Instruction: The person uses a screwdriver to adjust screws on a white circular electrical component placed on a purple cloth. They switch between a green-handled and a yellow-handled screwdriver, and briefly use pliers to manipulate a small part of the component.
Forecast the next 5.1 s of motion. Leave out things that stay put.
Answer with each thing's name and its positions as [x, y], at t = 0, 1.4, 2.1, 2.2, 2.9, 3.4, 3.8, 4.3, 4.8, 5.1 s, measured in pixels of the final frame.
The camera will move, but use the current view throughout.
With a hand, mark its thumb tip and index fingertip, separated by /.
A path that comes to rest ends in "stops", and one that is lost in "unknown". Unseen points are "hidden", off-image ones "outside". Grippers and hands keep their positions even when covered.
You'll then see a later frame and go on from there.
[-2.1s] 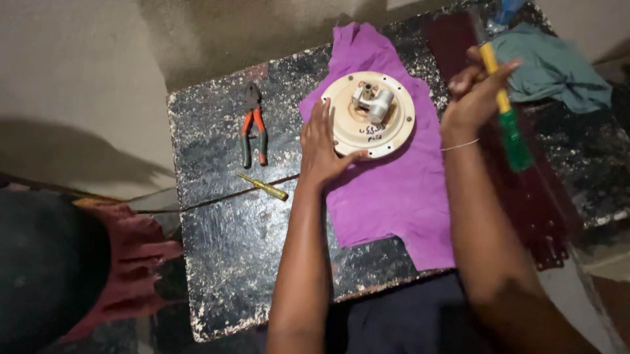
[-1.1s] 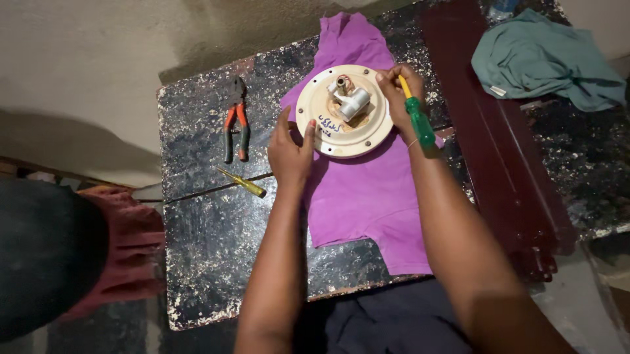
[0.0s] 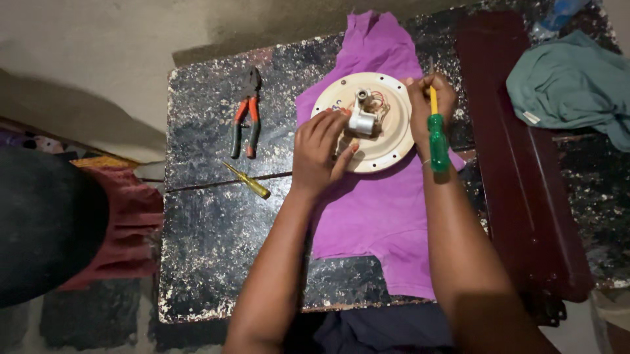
green-handled screwdriver with yellow shaft: [435, 116] [431, 158] [403, 135] [396, 156] [396, 168] [404, 169] [410, 172] [406, 174] stops
white circular fan motor housing: [363, 123] [355, 127] [336, 113] [333, 108] [343, 113] [345, 113] stops
left hand: [355, 144]/[346, 113] [346, 122]/[343, 99] [331, 114]/[328, 93] [330, 113]/[324, 91] [340, 116]/[332, 94] stops
right hand: [408, 81]/[416, 91] [418, 104]/[421, 98] [388, 87]/[391, 79] [384, 110]/[387, 104] [384, 131]/[374, 119] [379, 132]/[373, 124] [382, 135]/[377, 132] [378, 137]/[374, 136] stops

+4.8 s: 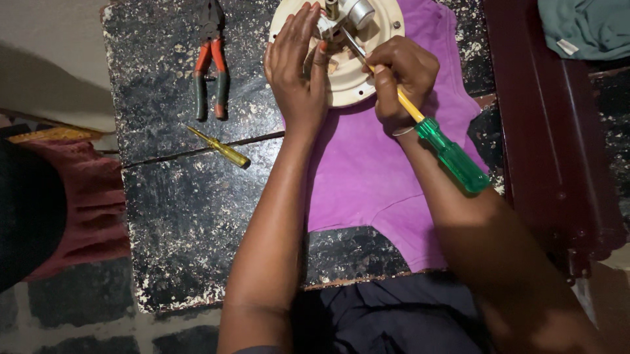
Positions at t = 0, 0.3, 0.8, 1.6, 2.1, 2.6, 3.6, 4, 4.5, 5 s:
green-handled screwdriver with yellow shaft: [415, 114] [414, 113] [411, 114] [398, 118] [397, 116] [405, 114] [399, 118] stops
right hand: [379, 66]/[374, 65] [378, 67]/[374, 66] [377, 69]/[373, 67] [368, 71]/[367, 67] [365, 65]/[364, 59] [368, 65]/[369, 61] [365, 67]/[368, 62] [363, 66]/[367, 63] [362, 65]/[366, 62] [361, 61]/[366, 53]

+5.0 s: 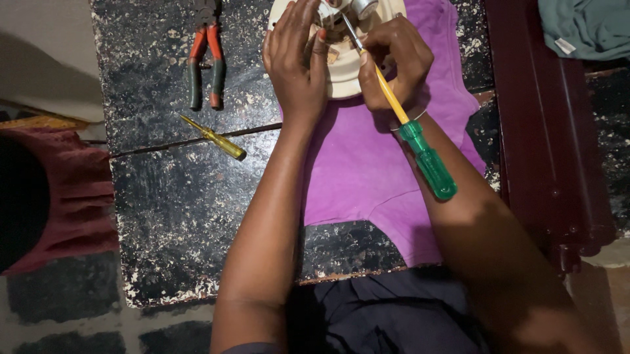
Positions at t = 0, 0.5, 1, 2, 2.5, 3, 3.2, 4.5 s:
green-handled screwdriver with yellow shaft: [398, 109] [403, 104] [401, 107] [401, 104] [406, 103] [395, 109] [384, 115] [349, 77]
left hand: [323, 33]/[314, 0] [323, 32]/outside [322, 33]/[310, 1] [321, 32]/outside [323, 33]/[310, 0] [325, 32]/outside [324, 32]/outside [359, 80]/[346, 87]
right hand: [364, 53]/[369, 44] [355, 43]/[370, 51] [346, 52]/[362, 56] [351, 48]/[357, 52] [350, 49]/[356, 55] [364, 69]/[359, 74] [355, 65]/[352, 68] [351, 58]/[346, 36]

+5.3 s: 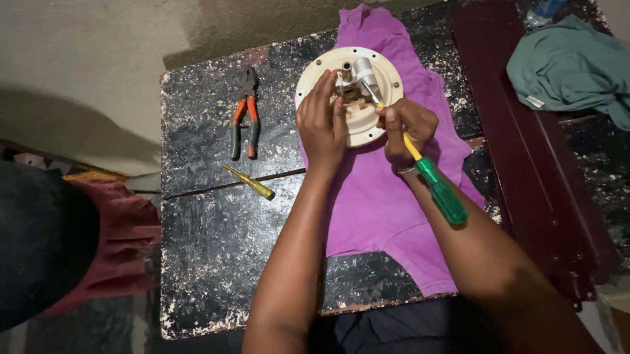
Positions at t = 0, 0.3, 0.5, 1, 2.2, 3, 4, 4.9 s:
right hand: [390, 107]/[381, 112] [386, 124]/[384, 120] [383, 125]/[384, 115] [367, 115]/[369, 107] [377, 121]/[382, 115] [373, 115]/[379, 112] [370, 114]/[376, 111] [368, 112]/[375, 105]

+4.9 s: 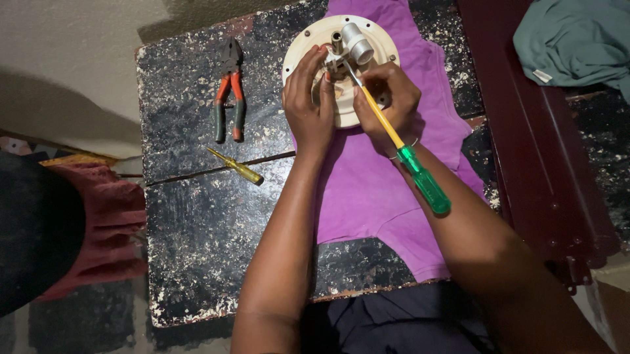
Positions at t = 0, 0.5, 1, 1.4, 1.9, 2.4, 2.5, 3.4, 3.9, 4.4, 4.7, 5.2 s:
green-handled screwdriver with yellow shaft: [396, 139] [384, 130] [380, 137] [362, 144] [341, 139] [337, 139] [335, 137] [362, 127] [408, 139] [400, 144] [402, 142] [402, 137]
left hand: [328, 75]/[324, 54] [340, 80]/[329, 52] [378, 110]/[385, 86] [359, 104]/[357, 80] [341, 87]/[338, 59] [343, 83]/[321, 45] [345, 86]/[318, 46] [340, 80]/[325, 48] [340, 79]/[336, 52] stops
right hand: [359, 88]/[367, 81] [368, 88]/[373, 88] [365, 78]/[380, 63] [352, 95]/[364, 75] [340, 120]/[333, 106] [342, 116]/[332, 106] [341, 118]/[329, 106] [361, 92]/[367, 88] [374, 85]/[375, 70] [366, 100]/[368, 92] [368, 99]/[368, 90] [364, 89]/[366, 85]

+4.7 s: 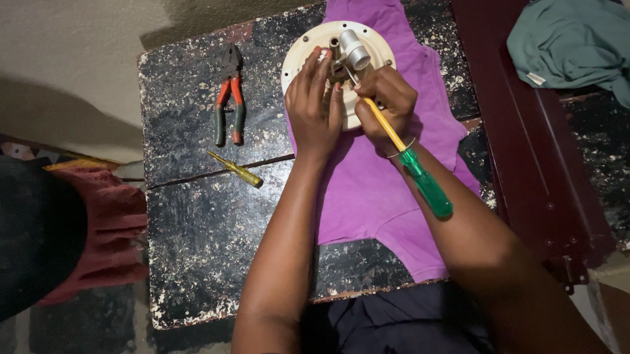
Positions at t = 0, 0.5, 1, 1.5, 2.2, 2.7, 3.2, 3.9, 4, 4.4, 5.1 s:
green-handled screwdriver with yellow shaft: [398, 143] [397, 138] [399, 136] [408, 129] [407, 133] [404, 135] [409, 131] [403, 135] [408, 132] [413, 124] [416, 123]
right hand: [363, 101]/[363, 93] [360, 92]/[361, 88] [355, 86]/[361, 86] [360, 83]/[363, 84] [360, 84]/[364, 84] [358, 85]/[362, 81] [361, 84]/[368, 85] [359, 86]/[367, 82] [358, 84]/[368, 80] [360, 81]/[372, 83] [362, 82]/[373, 88]

